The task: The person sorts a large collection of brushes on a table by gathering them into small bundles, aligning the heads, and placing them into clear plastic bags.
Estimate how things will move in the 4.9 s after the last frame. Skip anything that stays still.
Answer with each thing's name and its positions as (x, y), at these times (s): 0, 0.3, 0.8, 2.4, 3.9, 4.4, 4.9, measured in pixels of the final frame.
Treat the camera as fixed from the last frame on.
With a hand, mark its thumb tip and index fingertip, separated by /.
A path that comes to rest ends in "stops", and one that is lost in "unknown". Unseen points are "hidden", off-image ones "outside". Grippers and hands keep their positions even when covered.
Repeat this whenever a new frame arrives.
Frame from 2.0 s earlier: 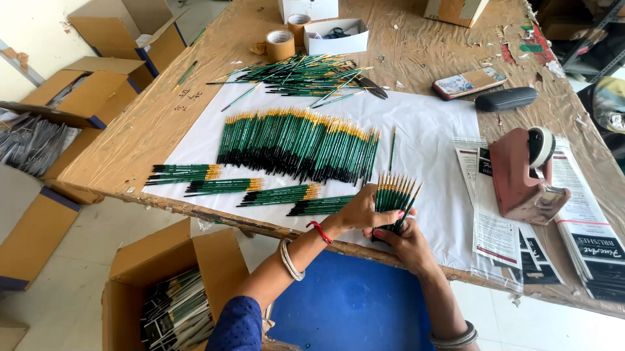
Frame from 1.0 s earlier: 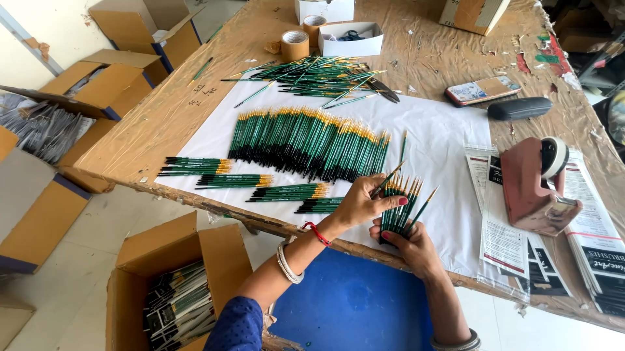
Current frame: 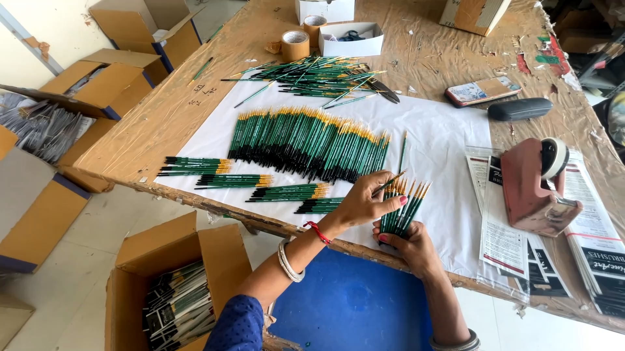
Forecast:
fanned bunch of green paintbrushes: (400, 211) (399, 212) (399, 209) (464, 220) (383, 146) (410, 135) (431, 210)
pair of green paintbrushes: (387, 184) (383, 179) (317, 156) (396, 219) hidden hidden hidden
left hand: (405, 202)/(404, 194) (406, 197)/(397, 196) (332, 155)/(341, 165) (374, 227)/(376, 227) unknown
right hand: (382, 235)/(377, 226) (381, 236)/(376, 226) (381, 234)/(376, 226) (430, 221)/(428, 214) (376, 148)/(388, 152) (403, 136)/(411, 144) (409, 213)/(404, 211)

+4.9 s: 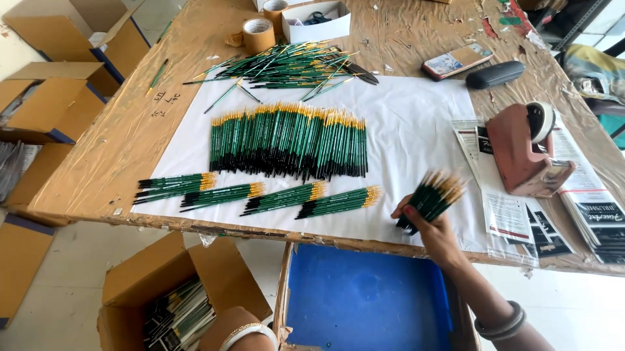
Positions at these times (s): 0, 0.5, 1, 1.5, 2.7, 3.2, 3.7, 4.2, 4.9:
fanned bunch of green paintbrushes: (431, 201) (421, 205) (408, 205) (409, 206) (414, 206) stops
left hand: outside (374, 247)/(368, 190) (410, 229)/(411, 219) (407, 231)/(408, 225) (404, 223)/(405, 206) (395, 215)/(396, 202) (393, 201)/(392, 192) (398, 192)/(396, 189) (406, 195)/(402, 186)
right hand: (410, 207)/(404, 205) (395, 225)/(387, 217) (388, 232)/(384, 223) (389, 229)/(384, 223) (387, 231)/(384, 221) (386, 233)/(381, 219) (385, 231)/(379, 218) (385, 230)/(378, 215) (385, 230)/(380, 212)

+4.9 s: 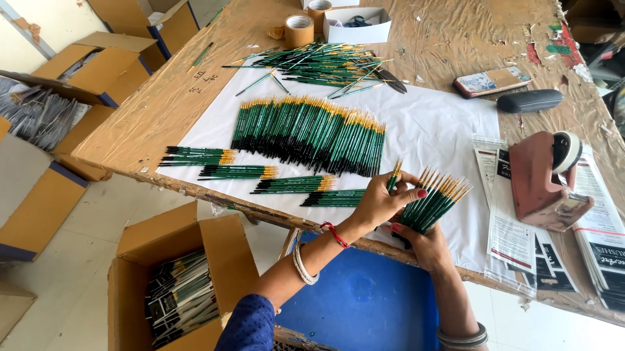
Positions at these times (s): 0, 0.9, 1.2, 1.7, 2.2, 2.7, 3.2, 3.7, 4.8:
fanned bunch of green paintbrushes: (430, 204) (429, 207) (428, 206) (428, 208) (427, 207) (427, 207) (486, 222) (477, 209) (386, 145)
small bundle of green paintbrushes: (393, 181) (397, 186) (395, 187) (404, 188) (390, 181) (389, 181) (363, 204) (407, 216) (397, 222)
left hand: (421, 192)/(419, 184) (424, 199)/(420, 192) (423, 201)/(419, 192) (428, 200)/(426, 194) (421, 194)/(421, 192) (412, 180)/(423, 186) (386, 194)/(383, 206) (420, 231)/(404, 211) unknown
right hand: (395, 225)/(394, 207) (393, 226)/(391, 212) (393, 224)/(392, 213) (395, 223)/(390, 219) (395, 222)/(389, 210) (395, 224)/(388, 207) (446, 210)/(434, 209) (460, 214)/(440, 218) (377, 149)/(392, 141)

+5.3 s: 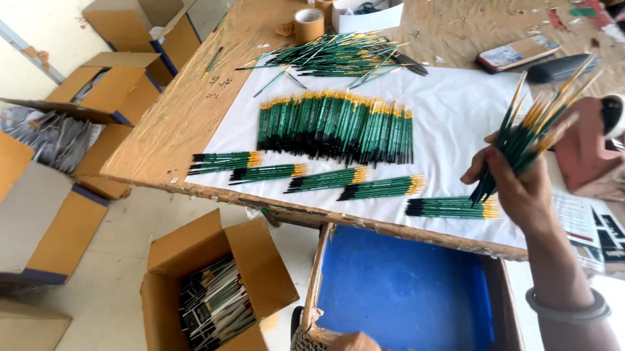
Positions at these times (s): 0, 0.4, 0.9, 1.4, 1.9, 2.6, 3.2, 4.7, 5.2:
fanned bunch of green paintbrushes: (520, 141) (544, 191) (481, 185) stops
right hand: (495, 153)/(487, 151) (496, 200)/(484, 193) (447, 207)/(443, 195) (454, 206)/(451, 202) (449, 210)/(447, 206) (449, 209)/(447, 201) (449, 212)/(445, 203) stops

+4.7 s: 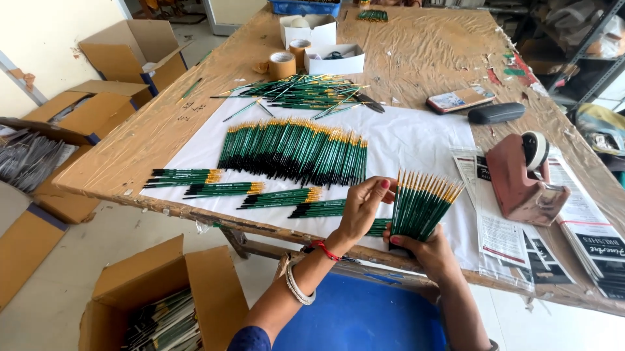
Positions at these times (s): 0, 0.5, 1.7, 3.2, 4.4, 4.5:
left hand: (386, 185)/(397, 185) (406, 201)/(398, 197) (413, 231)/(424, 217) (410, 200)/(406, 191) (395, 188)/(402, 193) (419, 205)/(419, 198)

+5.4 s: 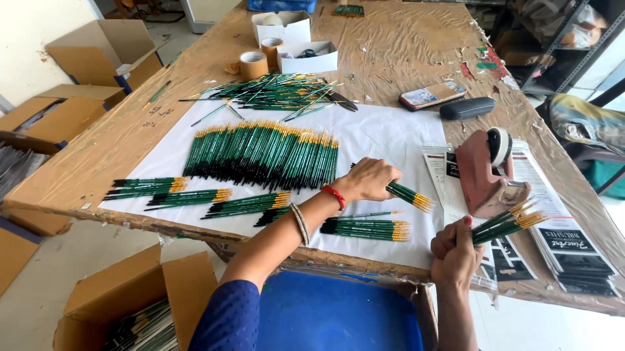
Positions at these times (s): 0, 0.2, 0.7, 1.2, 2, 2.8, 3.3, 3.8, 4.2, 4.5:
fanned bunch of green paintbrushes: (498, 227) (503, 226) (504, 222) (478, 204) (346, 140) (322, 182) (334, 180) (339, 177) (326, 181) (321, 180)
small bundle of green paintbrushes: (398, 190) (408, 187) (410, 198) (390, 188) stops
left hand: (395, 192)/(387, 186) (413, 206)/(404, 184) (410, 215)/(410, 191) (331, 209)/(331, 210) (301, 210)/(294, 225) unknown
right hand: (468, 217)/(456, 235) (466, 218)/(457, 234) (468, 215)/(455, 232) (449, 207)/(441, 224) (339, 150)/(355, 161) (308, 200)/(301, 199) (310, 204)/(305, 191) (315, 197)/(309, 189) (306, 206)/(297, 201) (309, 209)/(308, 203)

